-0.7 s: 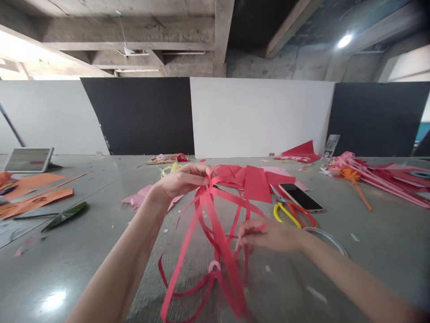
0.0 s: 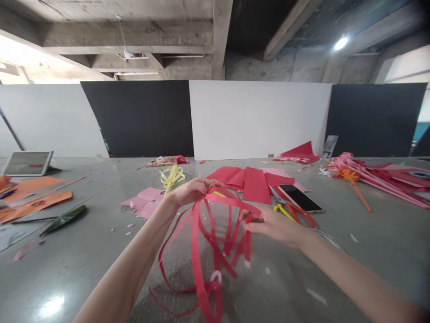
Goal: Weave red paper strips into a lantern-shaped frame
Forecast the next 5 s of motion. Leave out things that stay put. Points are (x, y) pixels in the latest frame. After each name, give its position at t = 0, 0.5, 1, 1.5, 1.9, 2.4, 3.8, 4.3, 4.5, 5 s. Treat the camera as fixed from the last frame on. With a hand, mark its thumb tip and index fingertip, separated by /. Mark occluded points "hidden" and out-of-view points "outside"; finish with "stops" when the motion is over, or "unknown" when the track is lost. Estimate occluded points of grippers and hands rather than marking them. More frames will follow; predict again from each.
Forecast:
red paper strip lantern frame: (207, 249) (213, 244) (213, 242) (220, 240) (228, 244) (235, 248) (235, 251) stops
right hand: (245, 227)/(242, 222) (247, 216)/(244, 202) (251, 203)/(253, 208) (267, 203)/(263, 197) (261, 191)/(260, 192) (259, 198)/(258, 193) (255, 199)/(258, 202) (256, 198)/(258, 200) (256, 199)/(257, 202) (256, 200)/(255, 203)

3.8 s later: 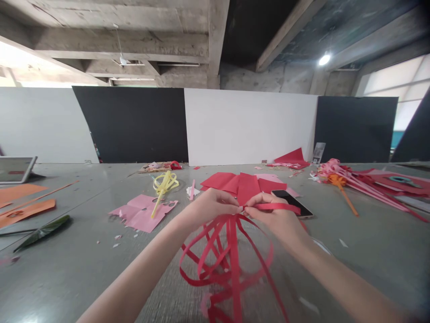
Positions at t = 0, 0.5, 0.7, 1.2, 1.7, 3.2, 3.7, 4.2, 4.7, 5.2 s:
left hand: (239, 210)/(242, 211) (240, 206)/(237, 210) (240, 207)/(239, 213) (240, 211)/(241, 216) (239, 214)/(240, 220) (239, 210)/(241, 218) (241, 214)/(243, 221) (240, 209)/(243, 214) (242, 211)/(245, 214) (242, 206)/(244, 210)

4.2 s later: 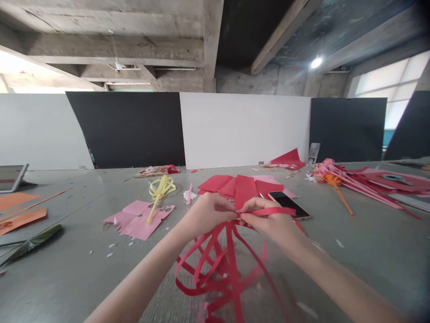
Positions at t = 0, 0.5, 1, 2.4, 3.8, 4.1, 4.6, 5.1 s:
right hand: (244, 214)/(244, 215) (244, 211)/(246, 212) (245, 208)/(247, 208) (245, 212)/(246, 210) (245, 212)/(245, 210) (243, 214)/(245, 210) (244, 209)/(247, 206) (247, 206)/(250, 204)

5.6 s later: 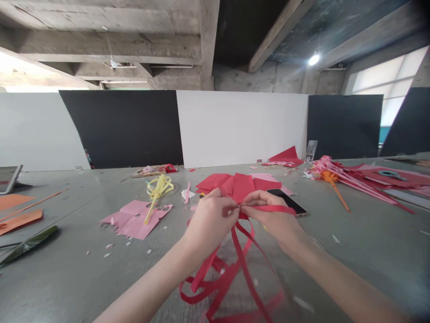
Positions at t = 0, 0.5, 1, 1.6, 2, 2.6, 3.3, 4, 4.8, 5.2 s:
red paper strip lantern frame: (227, 267) (226, 268) (226, 267) (225, 265) (225, 264) (217, 260) (223, 264) (226, 267) stops
left hand: (233, 208)/(241, 211) (232, 206)/(241, 210) (231, 208)/(240, 212) (232, 207)/(240, 213) (234, 206)/(238, 208) (228, 206)/(229, 211) (238, 206)/(242, 211) (234, 211)/(242, 219) (240, 211)/(242, 217) (241, 213)/(247, 214)
right hand: (244, 206)/(245, 203) (243, 207)/(244, 204) (243, 207)/(244, 205) (242, 208)/(243, 205) (242, 208)/(242, 205) (256, 217)/(252, 218) (249, 206)/(245, 211) (249, 209)/(241, 214) (248, 211)/(242, 217) (248, 205)/(246, 215)

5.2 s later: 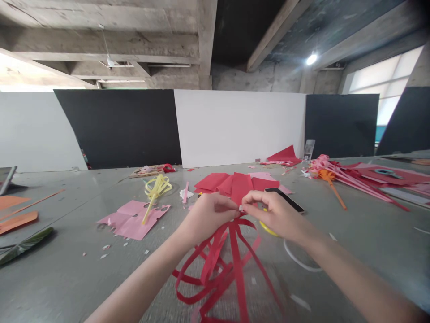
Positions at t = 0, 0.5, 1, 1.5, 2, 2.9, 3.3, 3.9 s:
red paper strip lantern frame: (222, 267) (222, 265) (223, 265) (223, 266) (223, 266) (222, 265) (214, 253) (193, 264)
left hand: (238, 213)/(244, 214) (234, 208)/(239, 210) (233, 206)/(239, 208) (235, 205)/(241, 208) (234, 207)/(239, 209) (232, 205)/(237, 208) (214, 190)/(215, 193) (182, 191)/(181, 189)
right hand: (245, 205)/(243, 214) (244, 205)/(240, 212) (245, 204)/(240, 209) (245, 204)/(238, 209) (244, 205)/(238, 209) (245, 205)/(239, 208) (257, 190)/(253, 191) (231, 292)/(226, 287)

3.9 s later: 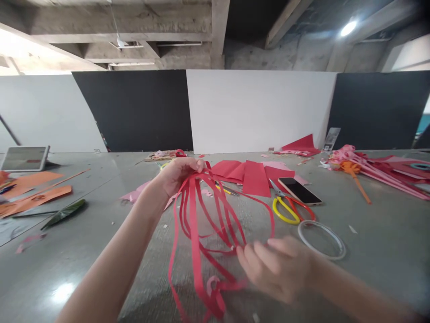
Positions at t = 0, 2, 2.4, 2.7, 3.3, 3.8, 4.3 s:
red paper strip lantern frame: (212, 238) (202, 249) (203, 249) (203, 250) (203, 250) (201, 250) (223, 246)
left hand: (200, 171)/(199, 168) (206, 176)/(203, 177) (208, 176)/(203, 178) (208, 176)/(204, 178) (209, 176)/(204, 178) (212, 179)/(208, 182) (239, 201)/(235, 209)
right hand: (250, 265)/(243, 261) (220, 303)/(211, 294) (218, 303)/(214, 296) (219, 302)/(215, 298) (216, 305)/(213, 301) (252, 251)/(244, 270) (244, 206)/(243, 204)

